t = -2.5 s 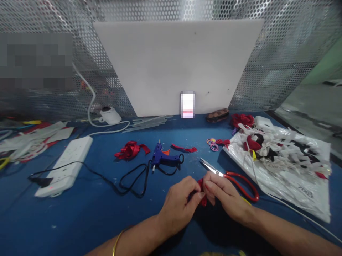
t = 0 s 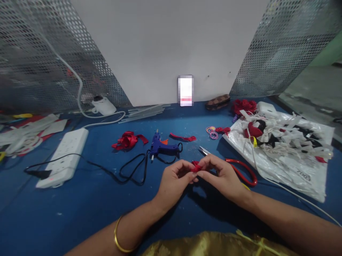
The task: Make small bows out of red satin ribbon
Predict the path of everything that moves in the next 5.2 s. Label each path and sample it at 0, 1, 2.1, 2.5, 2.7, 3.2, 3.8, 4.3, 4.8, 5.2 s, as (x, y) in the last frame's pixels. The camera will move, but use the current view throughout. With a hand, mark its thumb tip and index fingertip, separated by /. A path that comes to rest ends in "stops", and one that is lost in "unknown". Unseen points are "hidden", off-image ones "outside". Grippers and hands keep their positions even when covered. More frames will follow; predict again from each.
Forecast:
small red satin ribbon bow: (196, 168) (196, 164) (193, 169) (194, 174) (194, 171) (193, 169) (191, 168) (194, 152) (191, 151) (195, 148)
left hand: (199, 174)/(196, 172) (198, 169)/(196, 173) (196, 168)/(192, 177) (196, 174)/(189, 179) (195, 170)/(190, 175) (196, 171)/(191, 178) (195, 169)/(190, 175) (201, 155)/(197, 155) (201, 154)/(197, 154) (198, 151)/(195, 155)
right hand: (199, 171)/(200, 171) (201, 169)/(202, 172) (200, 180)/(200, 185) (202, 196)/(201, 197) (204, 185)/(202, 190) (200, 181)/(201, 185) (200, 180)/(199, 184) (200, 174)/(200, 174) (196, 146)/(195, 150) (193, 151)/(193, 148)

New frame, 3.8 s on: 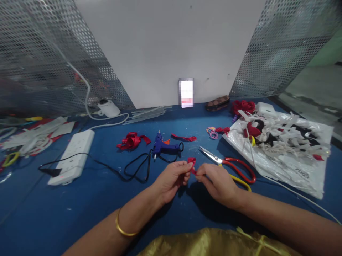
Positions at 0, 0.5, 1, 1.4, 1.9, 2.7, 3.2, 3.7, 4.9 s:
small red satin ribbon bow: (192, 166) (194, 151) (191, 150) (195, 147) (203, 146) (198, 150) (198, 149) (195, 147) (191, 141)
left hand: (195, 167)/(191, 172) (201, 153)/(197, 153) (200, 153)/(197, 153) (198, 149)/(195, 153) (197, 159)/(201, 155) (193, 143)/(194, 144) (193, 142)/(193, 143) (191, 143)/(190, 143) (186, 137)/(184, 138)
right hand: (200, 177)/(199, 181) (200, 171)/(199, 172) (196, 145)/(195, 148) (193, 150)/(193, 147) (198, 143)/(203, 147) (196, 143)/(197, 147) (198, 140)/(198, 145) (195, 144)/(196, 146) (199, 137)/(199, 145)

